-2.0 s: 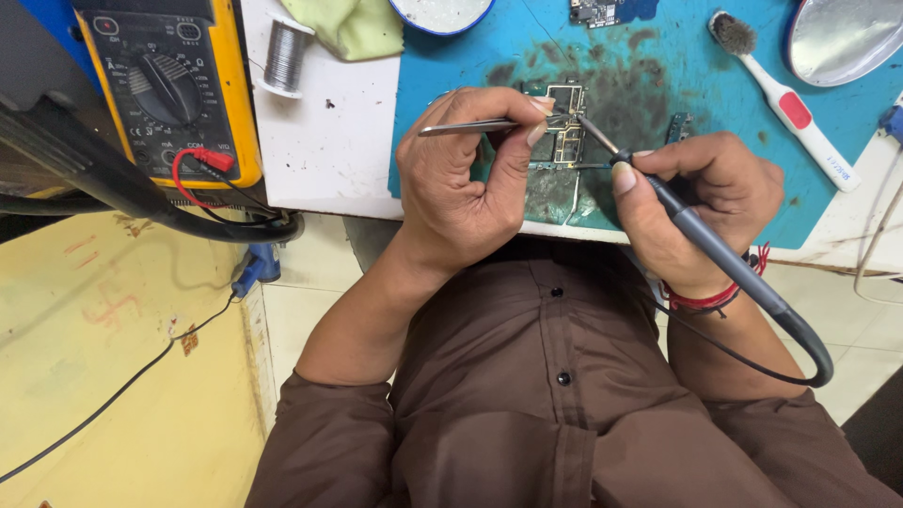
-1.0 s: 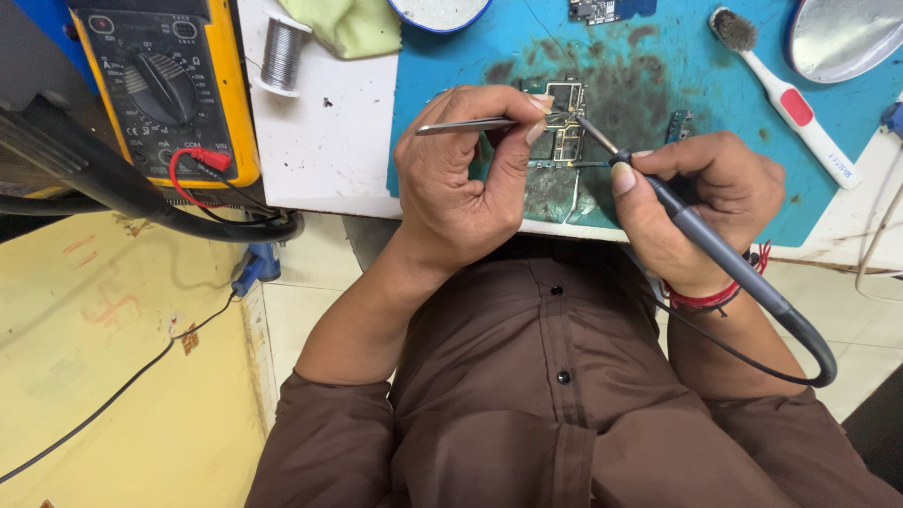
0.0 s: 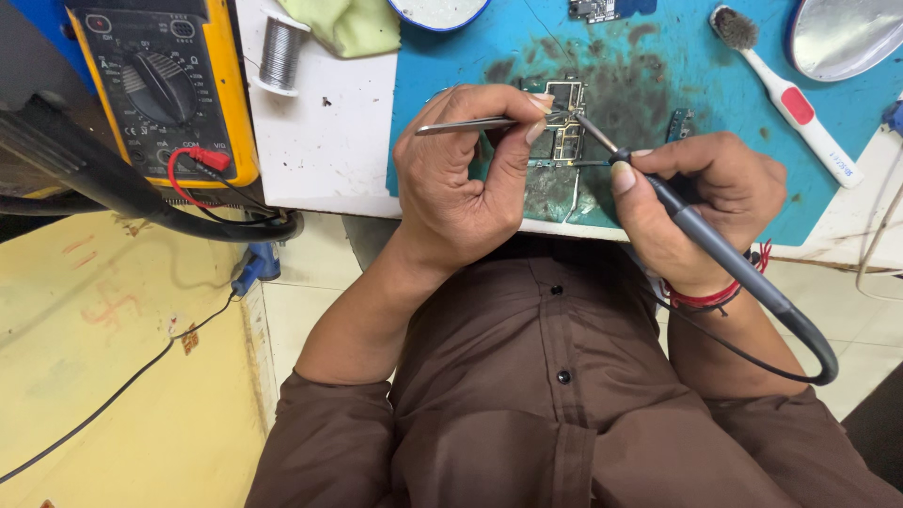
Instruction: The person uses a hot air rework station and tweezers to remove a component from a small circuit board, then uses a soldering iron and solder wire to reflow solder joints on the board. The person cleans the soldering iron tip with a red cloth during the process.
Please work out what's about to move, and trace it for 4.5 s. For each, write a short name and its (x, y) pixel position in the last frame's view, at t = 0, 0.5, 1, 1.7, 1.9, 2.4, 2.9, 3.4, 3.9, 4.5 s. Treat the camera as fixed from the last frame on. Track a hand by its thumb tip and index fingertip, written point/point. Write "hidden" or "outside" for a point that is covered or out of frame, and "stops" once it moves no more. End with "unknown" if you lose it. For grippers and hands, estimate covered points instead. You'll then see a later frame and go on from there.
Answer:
grey soldering iron: (703, 234) (705, 234) (704, 232) (706, 231) (706, 232) (708, 232) (702, 230) (713, 231) (728, 240) (728, 241)
right hand: (627, 163)/(654, 164) (627, 163)/(654, 164) (628, 161)/(654, 162) (627, 161)/(653, 161) (628, 159)/(654, 160) (631, 160)/(660, 158) (625, 159)/(651, 159) (638, 157)/(665, 155) (658, 150)/(679, 159) (651, 159)/(672, 155)

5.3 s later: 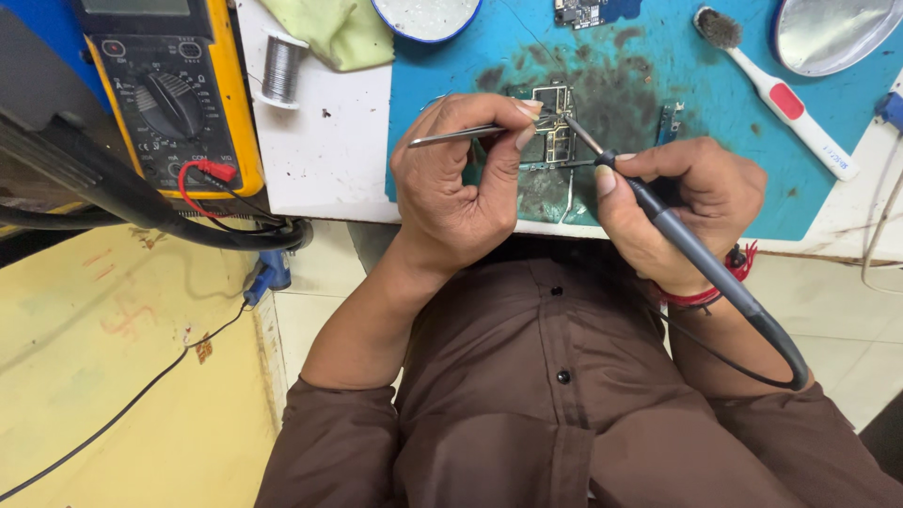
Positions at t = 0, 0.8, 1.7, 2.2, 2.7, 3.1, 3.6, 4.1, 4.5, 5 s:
right hand: (607, 168)/(633, 172) (606, 169)/(630, 172) (607, 168)/(631, 171) (608, 167)/(632, 174) (606, 166)/(632, 166) (606, 166)/(634, 167) (609, 168)/(637, 169) (608, 169)/(633, 168) (611, 165)/(635, 168) (624, 163)/(650, 162)

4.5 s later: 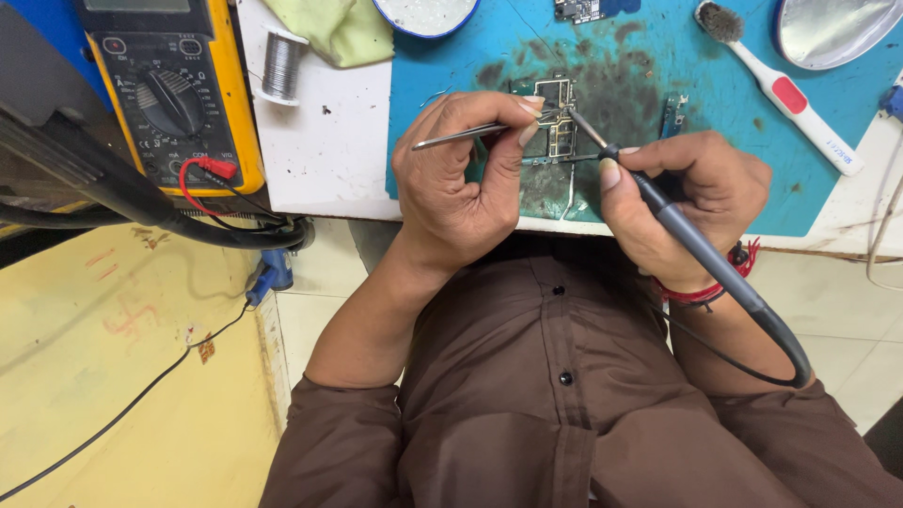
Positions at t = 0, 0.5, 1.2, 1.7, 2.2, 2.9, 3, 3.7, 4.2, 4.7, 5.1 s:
grey soldering iron: (686, 231) (696, 235) (692, 235) (698, 237) (705, 212) (692, 235) (690, 235) stops
right hand: (611, 160)/(636, 163) (625, 158)/(651, 157) (619, 161)/(643, 167) (625, 157)/(648, 162) (641, 129)/(656, 132) (611, 162)/(639, 163) (611, 168)/(638, 164) (611, 160)/(637, 159) stops

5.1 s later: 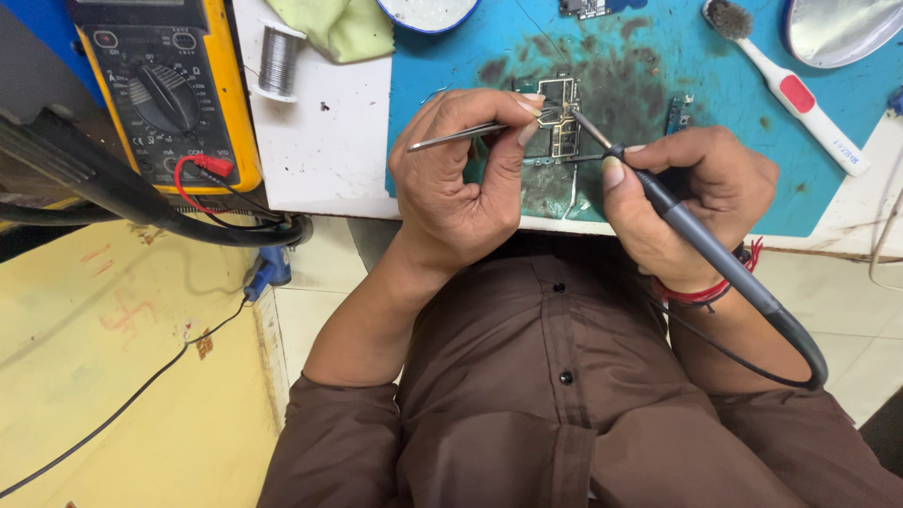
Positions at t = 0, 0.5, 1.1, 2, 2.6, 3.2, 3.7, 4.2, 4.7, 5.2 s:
right hand: (615, 157)/(643, 157) (615, 157)/(643, 158) (614, 157)/(642, 157) (614, 157)/(642, 157) (620, 157)/(649, 158) (618, 156)/(649, 158) (630, 158)/(657, 158) (631, 156)/(660, 154) (623, 151)/(648, 149) (631, 144)/(654, 144)

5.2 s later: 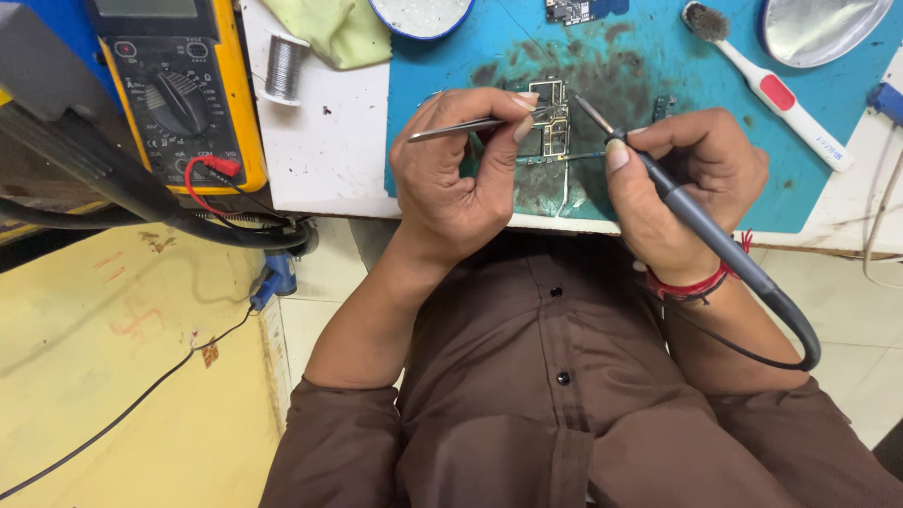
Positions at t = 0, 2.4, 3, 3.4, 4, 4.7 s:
metal tweezers: (477, 124) (419, 367) (785, 253) (756, 160) (761, 152) (770, 146)
left hand: (527, 114)/(518, 107) (485, 369)/(472, 337) (546, 253)/(543, 217) (505, 184)/(473, 135) (533, 167)/(506, 122) (534, 163)/(510, 119)
right hand: (624, 141)/(647, 140) (449, 376)/(410, 222) (753, 214)/(766, 210) (693, 149)/(723, 109) (707, 122)/(720, 105) (711, 110)/(722, 99)

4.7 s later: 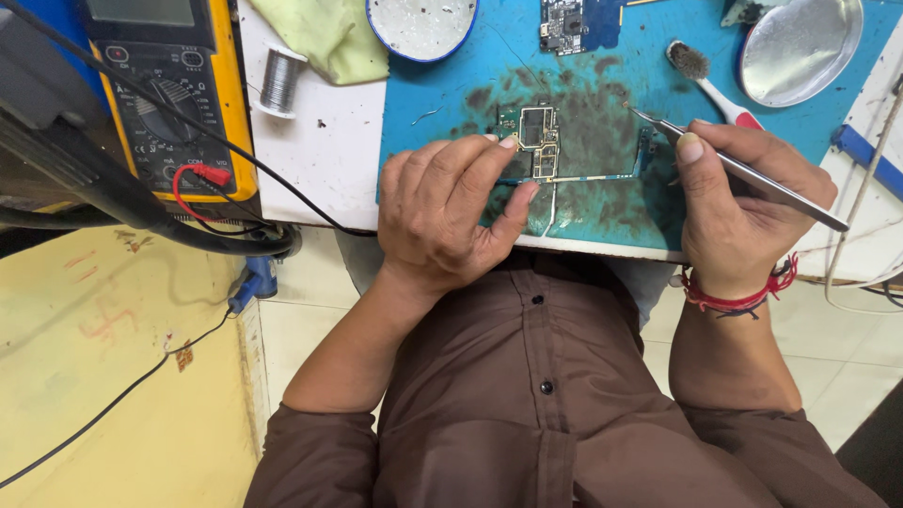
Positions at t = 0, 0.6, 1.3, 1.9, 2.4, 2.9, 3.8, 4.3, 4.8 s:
metal tweezers: (742, 171) (729, 171) (731, 172) (729, 171) (732, 164) (728, 160) (720, 191) (718, 203) (719, 207)
black hot air gun with yellow collar: (25, 140) (25, 140) (25, 140) (25, 140) (25, 140) (25, 140) (25, 140) (62, 156) outside
left hand: (529, 179)/(509, 139) (527, 178)/(508, 139) (525, 177)/(504, 139) (525, 177)/(507, 138) (523, 178)/(504, 139) (522, 178)/(503, 139) (436, 257)/(395, 215) (99, 279)/(164, 217) outside/(11, 290)
right hand: (690, 136)/(700, 127) (676, 142)/(690, 126) (677, 142)/(688, 133) (678, 138)/(687, 129) (676, 145)/(701, 125) (678, 141)/(695, 122) (668, 178)/(679, 157) (662, 189)/(676, 171) (667, 192)/(676, 176)

